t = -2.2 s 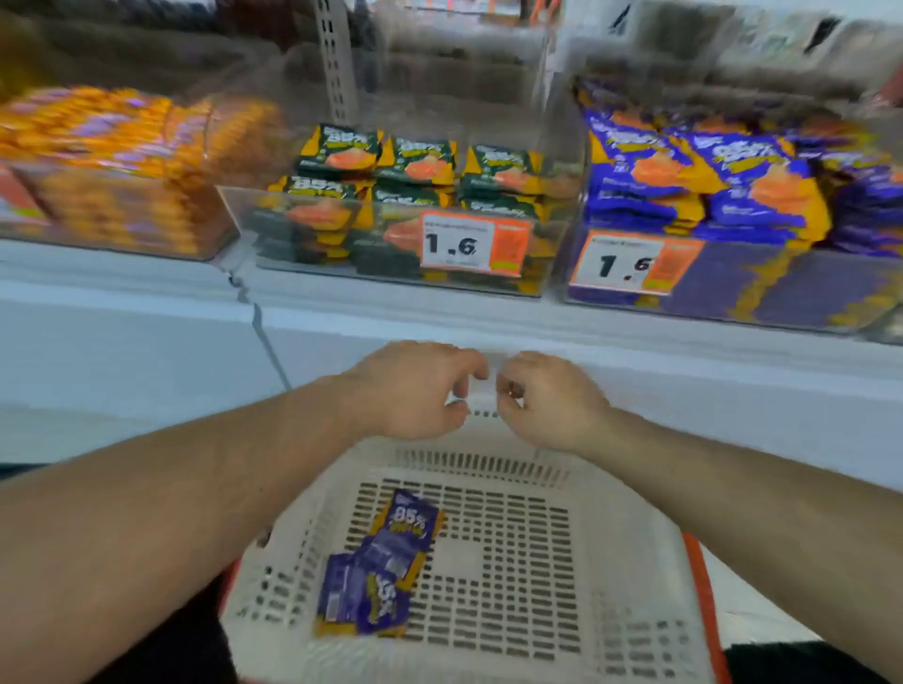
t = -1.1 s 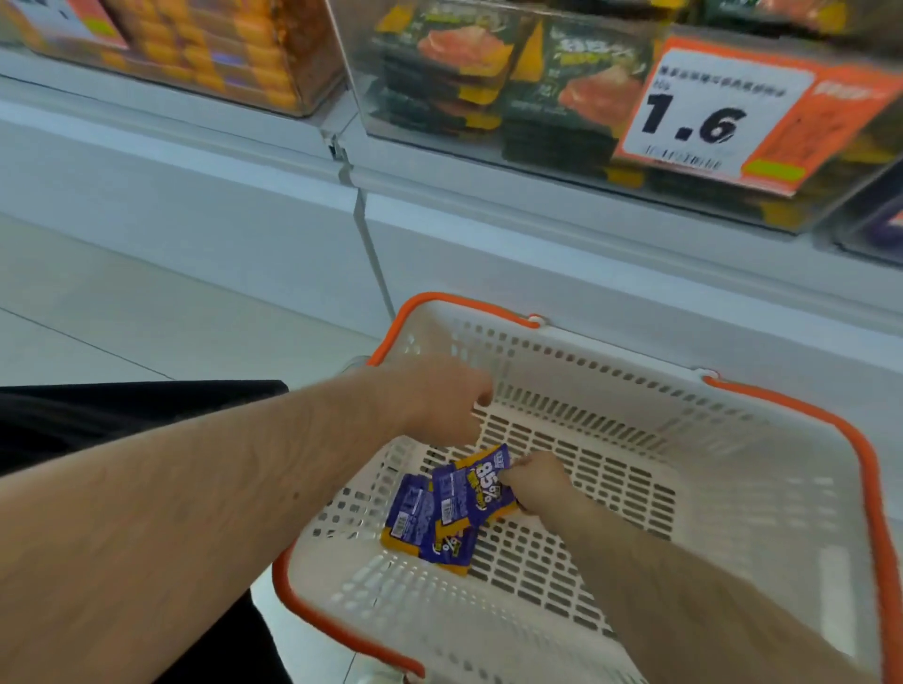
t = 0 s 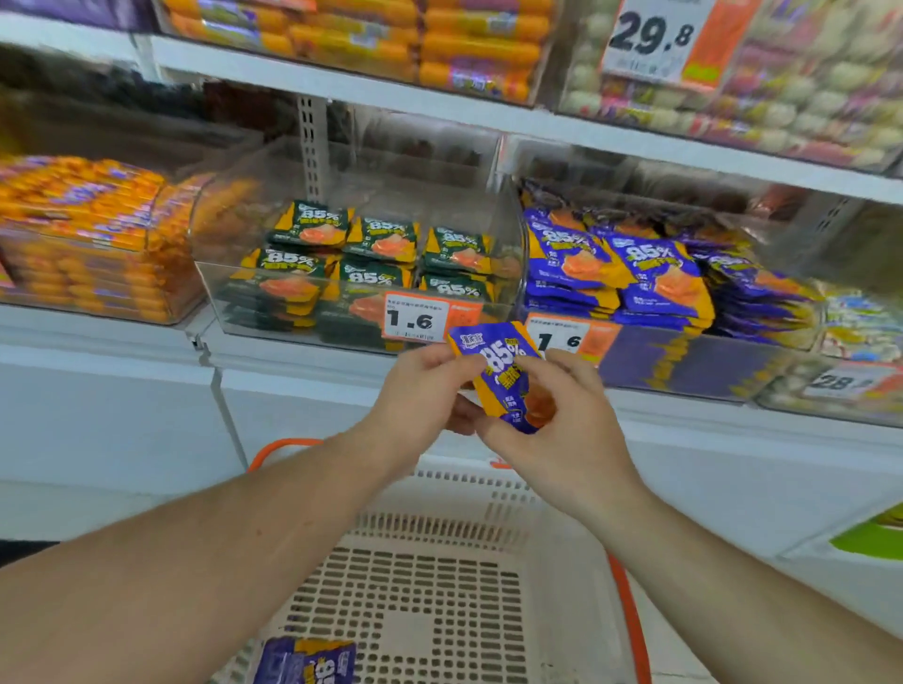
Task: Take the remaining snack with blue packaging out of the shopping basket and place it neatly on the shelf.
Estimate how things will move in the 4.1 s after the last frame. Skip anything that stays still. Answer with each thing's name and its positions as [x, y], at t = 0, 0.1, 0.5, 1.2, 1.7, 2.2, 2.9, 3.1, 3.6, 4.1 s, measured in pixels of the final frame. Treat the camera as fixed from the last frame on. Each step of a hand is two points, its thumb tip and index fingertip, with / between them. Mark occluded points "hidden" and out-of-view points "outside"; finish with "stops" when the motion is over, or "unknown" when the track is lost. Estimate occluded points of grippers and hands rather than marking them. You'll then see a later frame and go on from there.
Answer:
blue and yellow 85% snack packets: [504, 372] [543, 331] [584, 198] [532, 203] hidden hidden hidden hidden hidden [552, 205]
blue and yellow 85% snack packets: [306, 663] [306, 663] [306, 663] [306, 663] [306, 663] [306, 663] [291, 681] outside [390, 554] [470, 448]
left hand: [482, 362]/[499, 368] [490, 297]/[501, 309] [575, 288]/[533, 211] [571, 295]/[540, 213] [544, 282]/[528, 219] [351, 518]/[354, 502] [312, 556]/[313, 549] [320, 560]/[322, 550] [361, 579]/[373, 526] [458, 449]/[474, 432]
right hand: [479, 425]/[501, 359] [521, 378]/[541, 322] [568, 205]/[595, 191] [536, 200]/[538, 214] [536, 176]/[531, 203] [361, 522]/[365, 539] outside/[344, 617] outside/[348, 649] [416, 541]/[408, 557] [501, 440]/[522, 437]

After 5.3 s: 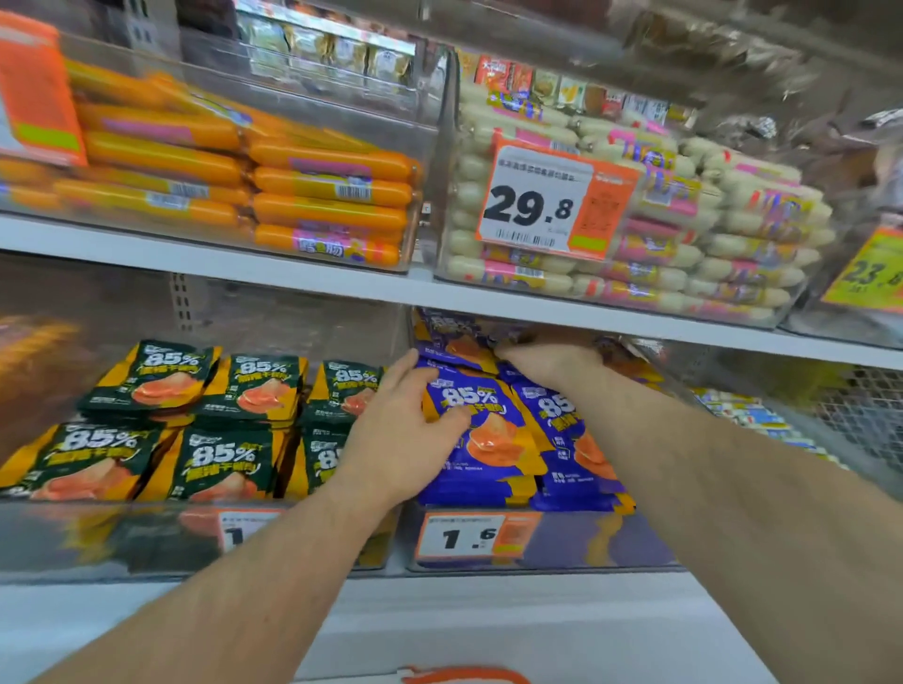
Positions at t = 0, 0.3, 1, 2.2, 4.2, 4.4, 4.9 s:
blue and yellow 85% snack packets: [511, 340] [509, 337] [533, 354] stops
left hand: [461, 400]/[435, 359] [461, 405]/[434, 356] [546, 516]/[545, 398] [666, 450]/[628, 377] [480, 368]/[468, 332] [507, 426]/[482, 353] [509, 513]/[514, 404]
right hand: [484, 341]/[518, 342] [501, 335]/[519, 364] [541, 488]/[539, 439] [649, 439]/[631, 415] [535, 381]/[523, 356] [546, 440]/[537, 394] [576, 509]/[536, 417]

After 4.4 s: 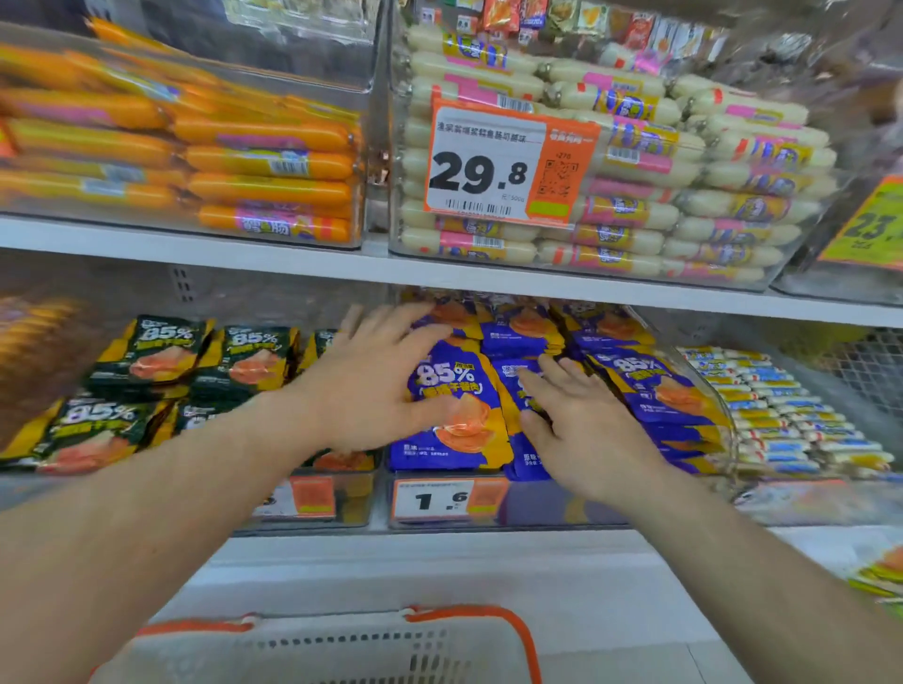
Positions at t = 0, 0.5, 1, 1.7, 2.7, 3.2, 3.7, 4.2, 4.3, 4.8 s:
left hand: [464, 400]/[454, 323] [476, 479]/[489, 372] [477, 466]/[488, 365] [469, 472]/[473, 337] [113, 413]/[151, 402] [120, 446]/[139, 463] [116, 458]/[154, 458] [114, 454]/[153, 456] [119, 451]/[150, 452] [168, 344]/[157, 307]
right hand: [520, 408]/[515, 361] [545, 474]/[512, 385] [537, 455]/[508, 374] [516, 477]/[498, 367] [284, 448]/[257, 462] [289, 446]/[266, 464] [181, 474]/[172, 421] [174, 485]/[178, 418] [167, 487]/[179, 422] [215, 361]/[234, 334]

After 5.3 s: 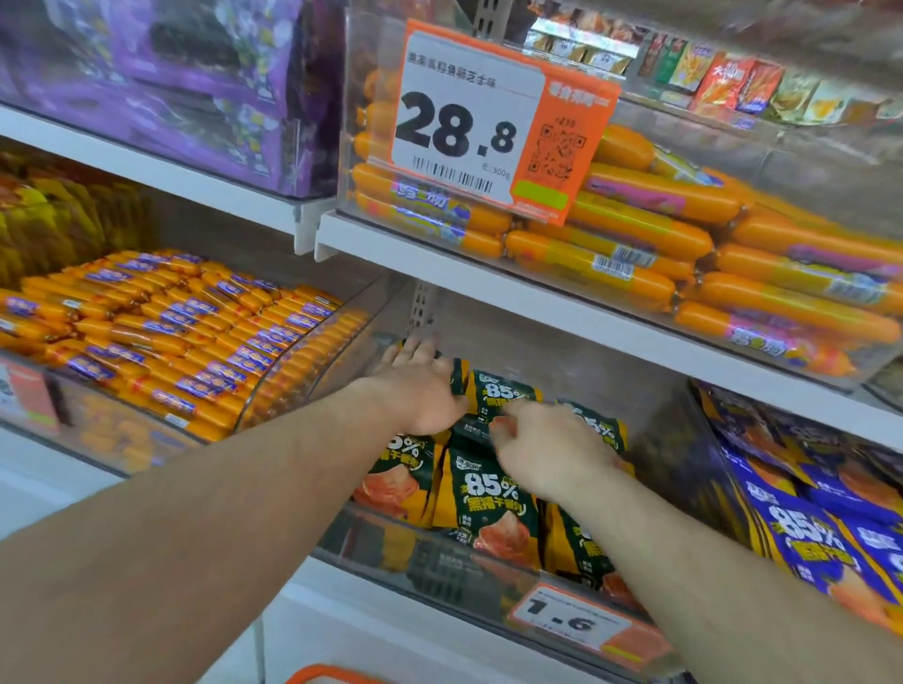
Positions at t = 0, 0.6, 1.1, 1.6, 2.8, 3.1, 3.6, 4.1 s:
left hand: [466, 393]/[448, 351] [435, 514]/[412, 432] [426, 509]/[410, 442] [426, 505]/[411, 431] [432, 504]/[415, 433] [433, 503]/[417, 435] [433, 501]/[414, 436] [445, 464]/[416, 427]
right hand: [497, 422]/[505, 424] [429, 518]/[446, 447] [431, 485]/[443, 454] [427, 490]/[440, 445] [493, 415]/[504, 387] [484, 411]/[495, 385] [489, 415]/[502, 393] [553, 425]/[570, 423]

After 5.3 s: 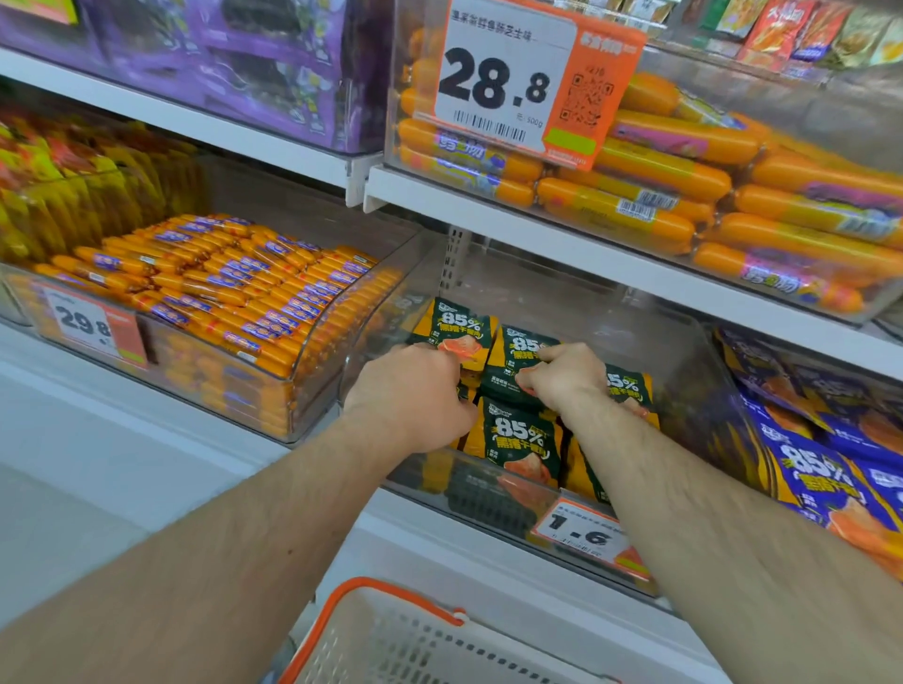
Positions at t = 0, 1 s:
right hand: [523, 376]/[539, 354] [495, 396]/[508, 356]

